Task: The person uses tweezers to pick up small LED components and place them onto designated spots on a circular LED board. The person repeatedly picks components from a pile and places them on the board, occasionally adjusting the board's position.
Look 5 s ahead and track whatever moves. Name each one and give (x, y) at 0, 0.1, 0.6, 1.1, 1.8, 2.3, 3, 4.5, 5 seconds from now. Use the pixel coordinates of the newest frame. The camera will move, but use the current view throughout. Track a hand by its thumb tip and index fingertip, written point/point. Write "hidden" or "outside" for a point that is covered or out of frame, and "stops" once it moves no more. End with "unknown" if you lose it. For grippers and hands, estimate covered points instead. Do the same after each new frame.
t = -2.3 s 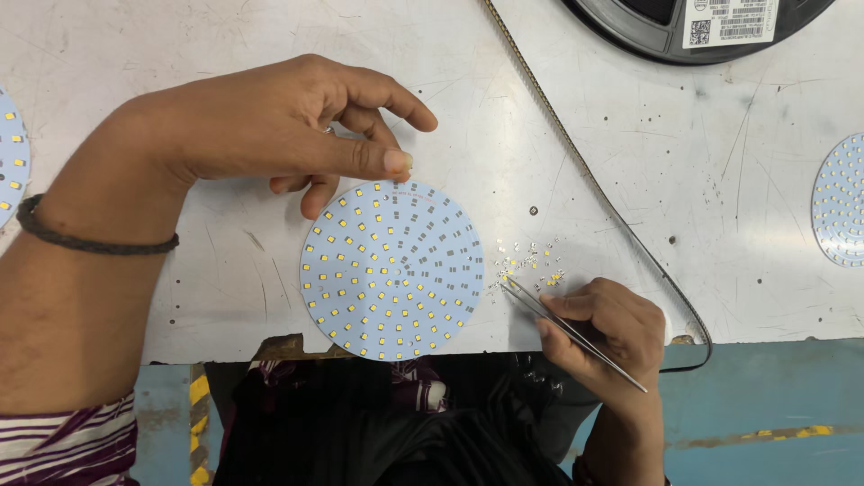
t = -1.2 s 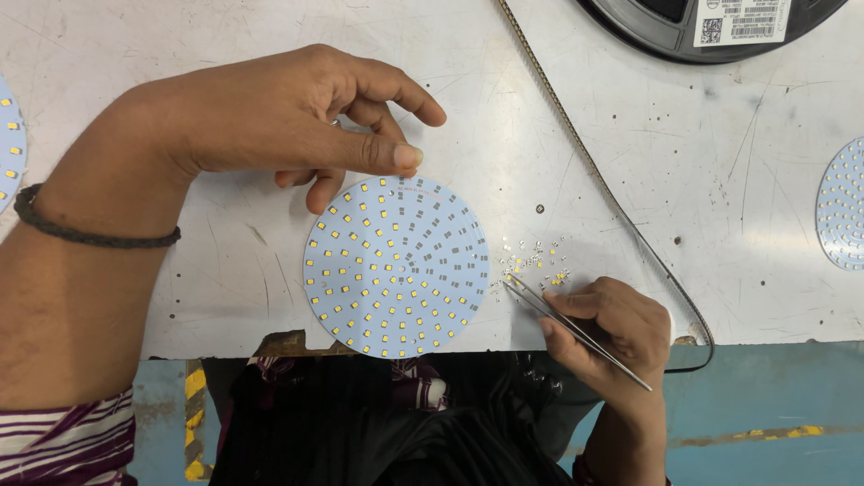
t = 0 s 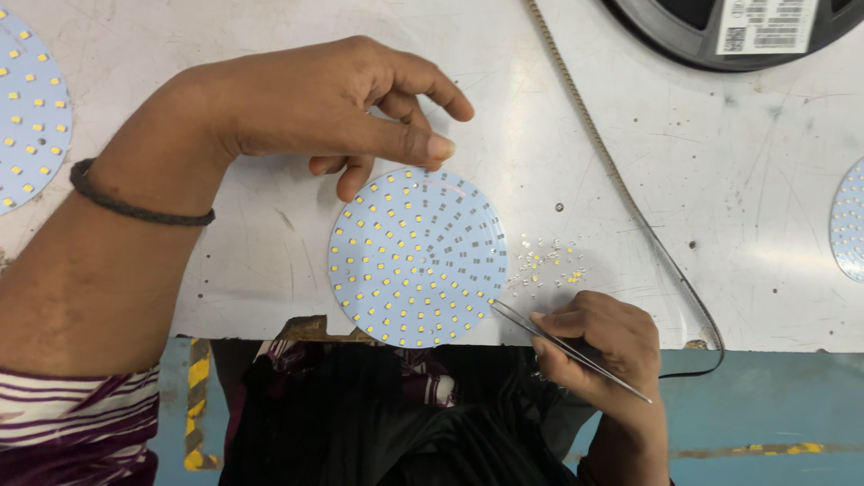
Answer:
metal tweezers: (571, 351) (605, 351) (606, 337) (612, 334) (613, 334) (604, 342) (578, 337) (553, 328) (550, 316)
left hand: (439, 159)/(454, 115) (439, 158)/(457, 118) (444, 151)/(460, 114) (440, 151)/(462, 112) (443, 149)/(459, 112) (442, 163)/(459, 119) (443, 168)/(460, 125) (447, 180)/(462, 122) (449, 180)/(464, 124)
right hand: (533, 339)/(551, 328) (557, 329)/(577, 325) (566, 318)/(590, 309) (576, 310)/(596, 308) (575, 312)/(596, 307) (560, 326)/(577, 324) (539, 327)/(551, 319) (512, 322)/(525, 310) (507, 310)/(517, 294)

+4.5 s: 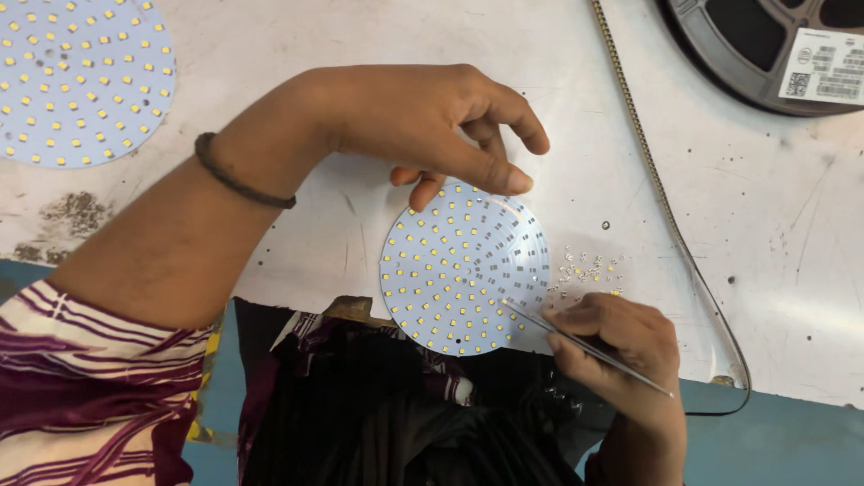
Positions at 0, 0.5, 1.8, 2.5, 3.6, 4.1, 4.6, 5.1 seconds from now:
metal tweezers: (589, 348) (587, 336) (674, 410) (650, 384) (535, 354) (573, 367) (665, 360) (664, 356)
partly filled round LED board: (464, 269) (460, 270) (467, 251) (464, 256) (460, 275) (471, 269) stops
left hand: (514, 191)/(525, 142) (517, 191)/(528, 144) (493, 130)/(498, 97) (484, 136)/(499, 105) (521, 174)/(517, 137) (526, 167)/(537, 127) stops
right hand: (548, 337)/(562, 328) (544, 326)/(555, 311) (658, 381)/(651, 367) (621, 345)/(645, 367) (506, 321)/(525, 323) (537, 335)/(551, 329) (644, 323)/(662, 327) (647, 322)/(659, 321)

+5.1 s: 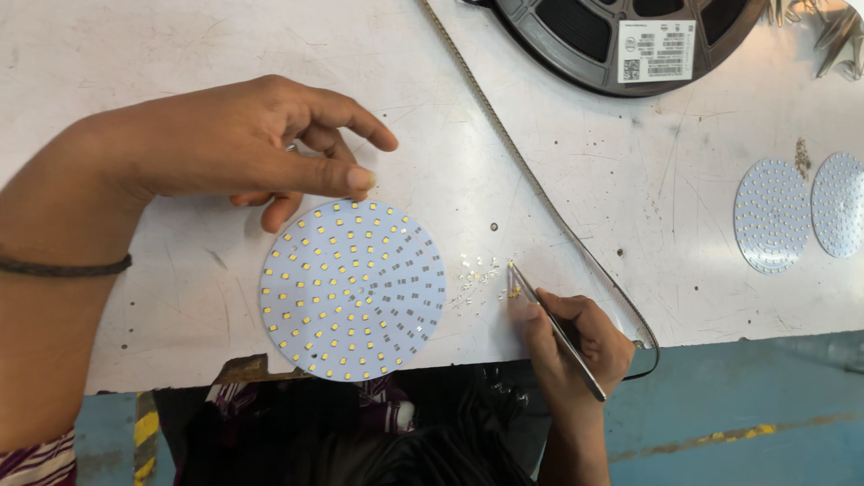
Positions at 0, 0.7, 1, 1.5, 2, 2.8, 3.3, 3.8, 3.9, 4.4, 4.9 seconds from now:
metal tweezers: (556, 332) (442, 375) (435, 378) (539, 342) (531, 340) (440, 406) (435, 406) (560, 366) (548, 368) (548, 365) (543, 358)
left hand: (375, 188)/(391, 145) (364, 191)/(376, 152) (358, 191)/(371, 154) (374, 186)/(385, 144) (377, 189)/(389, 148) (357, 187)/(371, 151) (356, 188)/(367, 153) (358, 186)/(377, 142) (357, 182)/(377, 141) (351, 182)/(373, 147) (348, 186)/(374, 146)
right hand: (536, 304)/(547, 301) (410, 346)/(432, 347) (402, 346)/(424, 348) (513, 310)/(527, 307) (505, 308)/(520, 308) (411, 373)/(429, 369) (408, 374)/(426, 370) (538, 330)/(550, 332) (525, 336)/(540, 340) (520, 335)/(539, 344) (518, 330)/(536, 335)

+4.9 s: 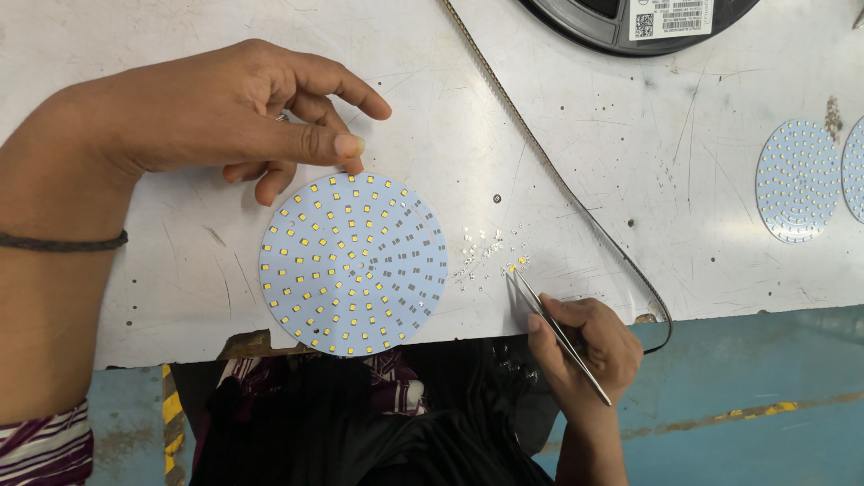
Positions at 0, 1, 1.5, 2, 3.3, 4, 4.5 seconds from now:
metal tweezers: (560, 337) (575, 350) (565, 340) (486, 374) (572, 341) (565, 333) (564, 333)
left hand: (354, 153)/(383, 110) (354, 151)/(383, 112) (361, 151)/(385, 109) (376, 155)/(391, 110) (354, 150)/(388, 110) (356, 151)/(389, 111) (363, 149)/(389, 108)
right hand: (535, 308)/(553, 314) (555, 317)/(568, 322) (540, 313)/(554, 313) (454, 343)/(474, 342) (546, 306)/(561, 316) (538, 301)/(559, 317) (535, 299)/(556, 314)

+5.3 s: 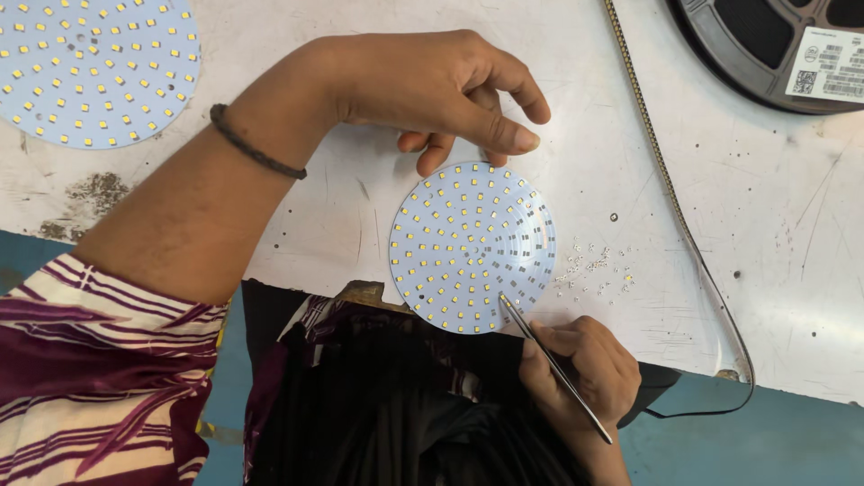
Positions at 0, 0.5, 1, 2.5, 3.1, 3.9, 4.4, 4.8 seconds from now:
metal tweezers: (556, 369) (640, 374) (679, 385) (650, 377) (563, 345) (607, 324) (646, 367) (621, 340)
partly filled round LED board: (473, 247) (481, 253) (492, 254) (486, 249) (474, 250) (481, 227) (462, 215) (452, 200)
left hand: (529, 149)/(533, 117) (518, 156)/(539, 126) (527, 157)/(545, 131) (516, 150)/(536, 120) (528, 147)/(534, 117) (491, 104)/(514, 85) (465, 54)/(465, 46) (467, 53)/(460, 40)
right hand: (528, 334)/(547, 338) (615, 334)/(627, 337) (652, 345)/(666, 353) (624, 331)/(640, 345) (527, 322)/(543, 313) (585, 312)/(589, 304) (637, 349)/(622, 346) (615, 322)/(602, 322)

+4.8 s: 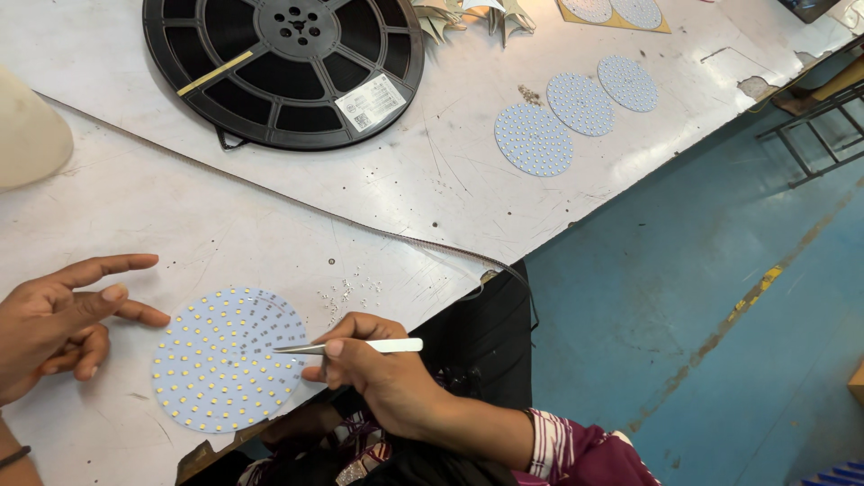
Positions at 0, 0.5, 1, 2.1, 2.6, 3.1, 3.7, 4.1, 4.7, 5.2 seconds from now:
metal tweezers: (348, 348) (310, 342) (419, 298) (355, 386) (329, 392) (301, 419) (301, 410) (299, 404) outside outside
partly filled round LED board: (229, 359) (198, 338) (192, 337) stops
left hand: (128, 279)/(138, 268) (99, 266)/(116, 248) (106, 263)/(115, 245) (365, 404)/(365, 389) (330, 417)/(336, 375) (313, 413)/(325, 396) (266, 416)/(288, 397) (311, 406)/(303, 388) outside/(310, 469) outside/(184, 466)
right hand: (330, 343)/(325, 351) (288, 339)/(283, 348) (396, 291)/(393, 293) (366, 434)/(355, 406) (375, 403)/(358, 410) (383, 410)/(401, 402) (385, 395)/(386, 389) (370, 381)/(384, 364) (393, 397)/(399, 393) (317, 425)/(293, 343)

